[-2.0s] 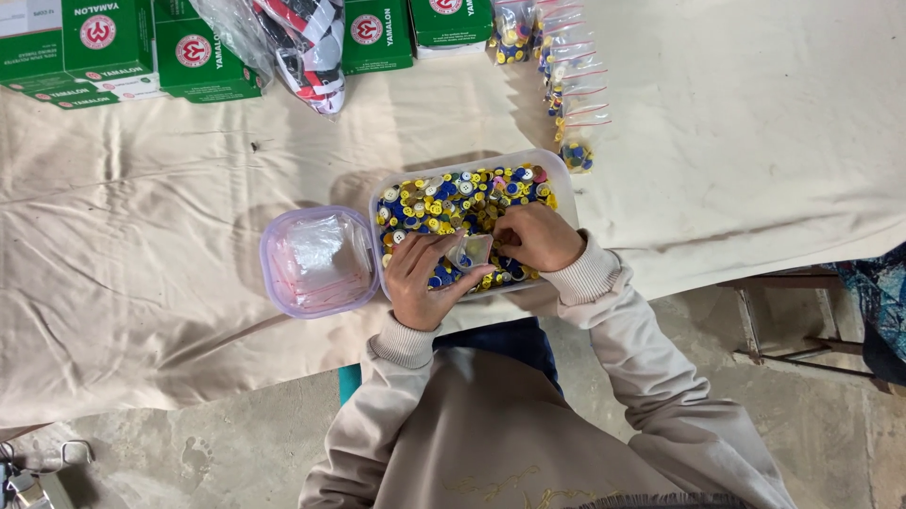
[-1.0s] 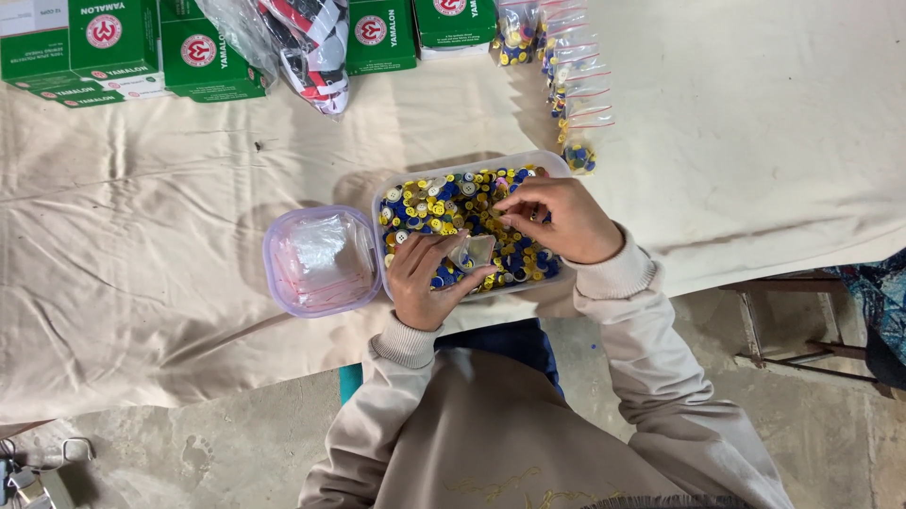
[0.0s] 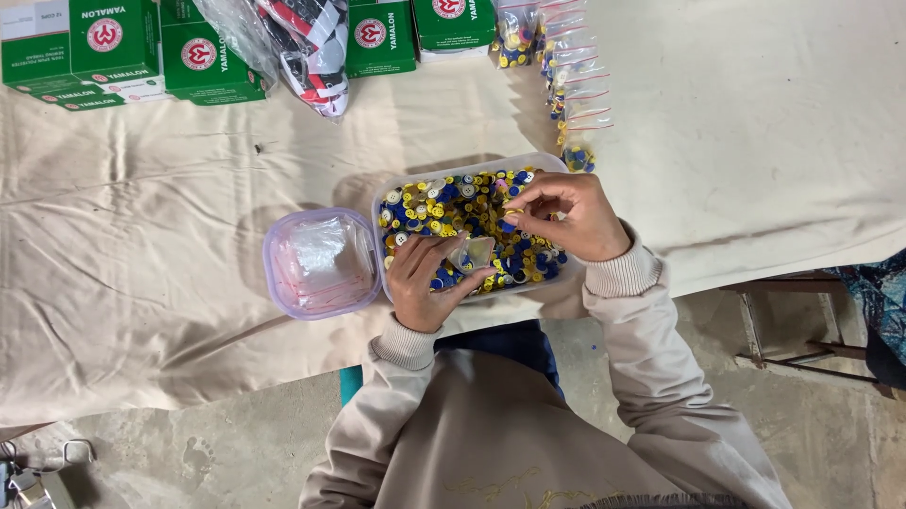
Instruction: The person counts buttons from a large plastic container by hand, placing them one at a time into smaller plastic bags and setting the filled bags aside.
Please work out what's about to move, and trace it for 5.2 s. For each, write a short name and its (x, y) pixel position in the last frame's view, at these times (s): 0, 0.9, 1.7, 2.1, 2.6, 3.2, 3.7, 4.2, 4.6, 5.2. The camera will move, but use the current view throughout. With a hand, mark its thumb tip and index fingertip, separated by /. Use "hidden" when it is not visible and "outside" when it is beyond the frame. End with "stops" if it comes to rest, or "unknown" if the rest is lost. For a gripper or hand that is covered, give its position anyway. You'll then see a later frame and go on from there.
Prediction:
yellow button: (511, 216) (481, 254) (474, 250) (470, 257) hidden hidden hidden hidden hidden hidden
yellow button: hidden hidden hidden hidden hidden (516, 232) (487, 249) (486, 254) hidden hidden
right hand: (510, 219)/(506, 206) (480, 254)/(476, 243) (480, 256)/(481, 251) (508, 208)/(504, 197) (506, 231)/(505, 220) (519, 242)/(515, 225) (494, 250)/(485, 238) (495, 251)/(491, 244) (494, 247)/(489, 240) (491, 249)/(483, 236)

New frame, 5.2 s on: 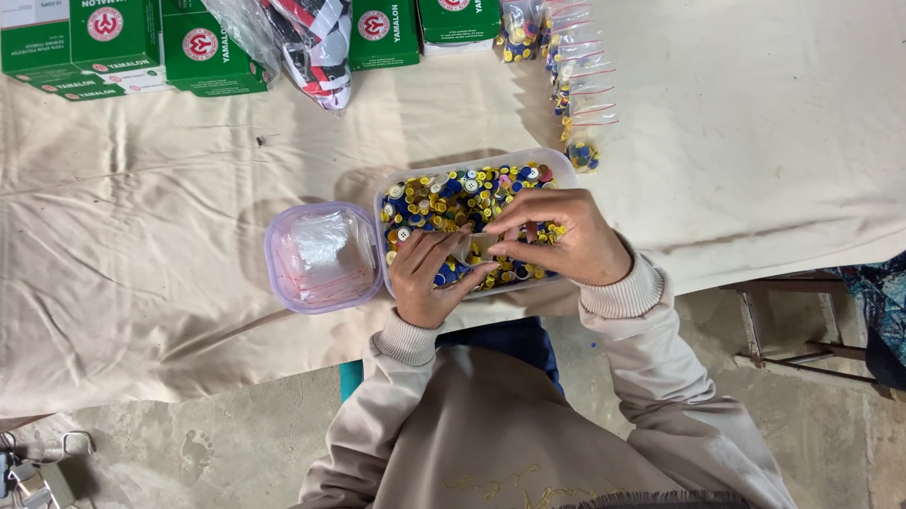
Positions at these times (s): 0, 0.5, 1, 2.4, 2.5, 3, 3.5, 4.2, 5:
small clear zip bag: (476, 250) (479, 248) (478, 250) (477, 250) (478, 251) (477, 250) (476, 251) (476, 248) (504, 216)
white button: hidden hidden hidden hidden hidden (510, 211) (480, 250) hidden hidden
left hand: (490, 257)/(469, 234) (490, 259)/(470, 231) (487, 259)/(468, 232) (489, 259)/(469, 233) (489, 259)/(471, 232) (488, 259)/(468, 233) (488, 259)/(469, 235) (488, 255)/(469, 227) (520, 242)/(519, 212)
right hand: (494, 246)/(487, 232) (514, 234)/(507, 218) (521, 224)/(516, 215) (510, 221)/(501, 198) (506, 223)/(497, 201) (515, 216)/(505, 205) (499, 242)/(483, 228) (486, 267)/(486, 253) (517, 196)/(506, 191)

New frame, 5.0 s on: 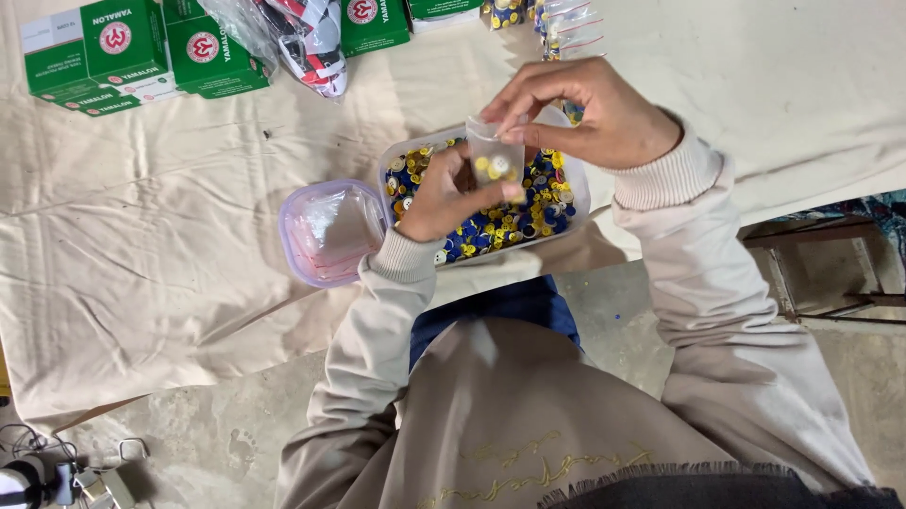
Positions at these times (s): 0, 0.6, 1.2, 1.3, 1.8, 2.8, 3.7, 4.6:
small clear zip bag: (494, 153) (512, 64) outside stops
small clear zip bag: hidden hidden hidden hidden hidden (436, 190) (498, 203) (480, 221)
left hand: (517, 187)/(514, 160) (503, 163)/(488, 102) (297, 230)/(287, 206) (286, 239)/(274, 217) (324, 224)/(307, 204) (412, 221)/(423, 208) (478, 221)/(488, 226) (483, 222)/(476, 232)
right hand: (505, 135)/(495, 132) (522, 28)/(527, 20) outside outside outside (485, 214)/(465, 190) (480, 237)/(489, 236) (489, 214)/(485, 216)

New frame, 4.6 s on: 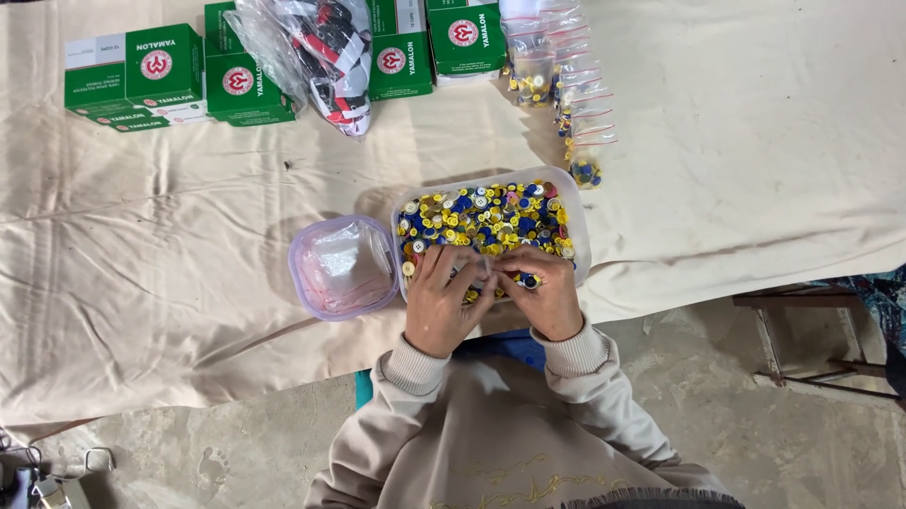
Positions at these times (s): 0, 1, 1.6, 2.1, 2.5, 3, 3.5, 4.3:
small clear zip bag: (484, 271) (498, 277) (501, 276) (478, 254) (475, 258) (487, 265) stops
left hand: (487, 272)/(480, 281) (495, 268)/(508, 261) (512, 277)/(509, 254) (490, 258)/(479, 232) (498, 267)/(473, 230) (514, 271)/(488, 240) (510, 270)/(487, 239) (508, 270)/(479, 236)
right hand: (493, 265)/(489, 266) (487, 293)/(488, 277) (499, 281)/(502, 264) (525, 250)/(520, 246) (513, 272)/(513, 267) (519, 262)/(515, 251) (506, 263)/(505, 250) (514, 262)/(512, 254)

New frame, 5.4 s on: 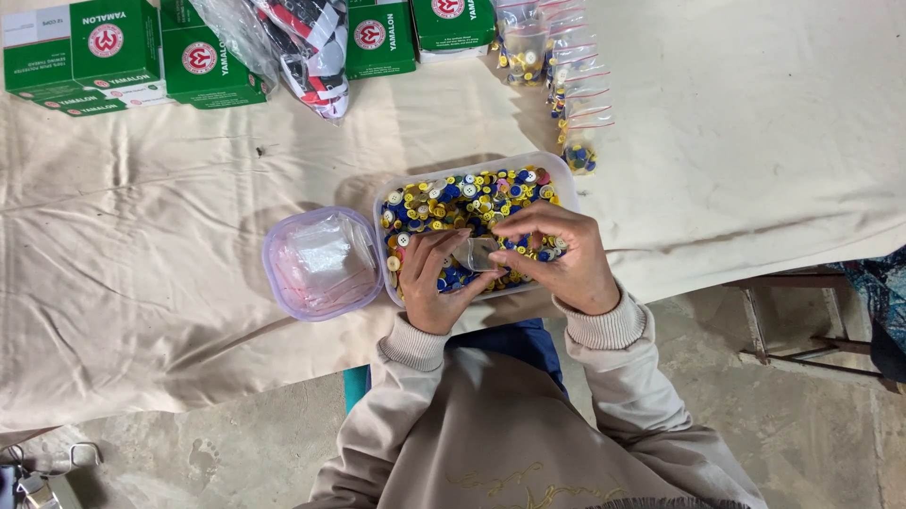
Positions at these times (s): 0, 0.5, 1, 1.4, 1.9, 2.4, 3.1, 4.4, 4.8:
yellow button: hidden hidden (521, 226) (499, 234) (494, 241) (481, 250) hidden hidden hidden
right hand: (493, 251)/(493, 233) (507, 247)/(504, 228) (514, 236)/(512, 215) (485, 246)/(488, 222) (481, 249)/(487, 232) (474, 258)/(479, 246) (477, 254)/(475, 243) (493, 237)/(492, 228) (517, 245)/(513, 231)

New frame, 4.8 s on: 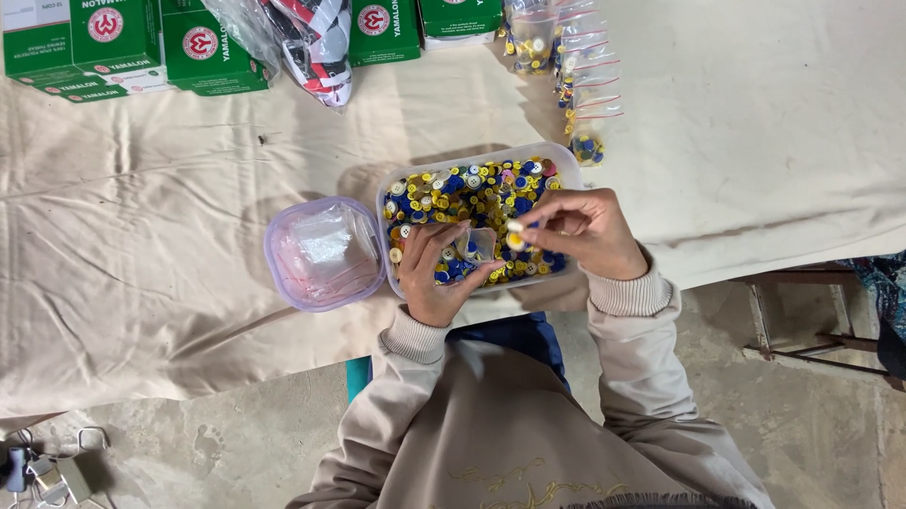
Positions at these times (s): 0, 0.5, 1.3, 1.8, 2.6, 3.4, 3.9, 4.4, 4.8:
white and yellow buttons: (515, 233) (488, 243) hidden hidden hidden hidden hidden hidden hidden
right hand: (522, 238)/(518, 223) (496, 242)/(491, 224) (488, 241)/(487, 231) (504, 209)/(499, 194) (501, 235)/(503, 230) (496, 240)/(494, 230) (495, 236)/(489, 225) (517, 256)/(520, 239) (516, 252)/(515, 245)

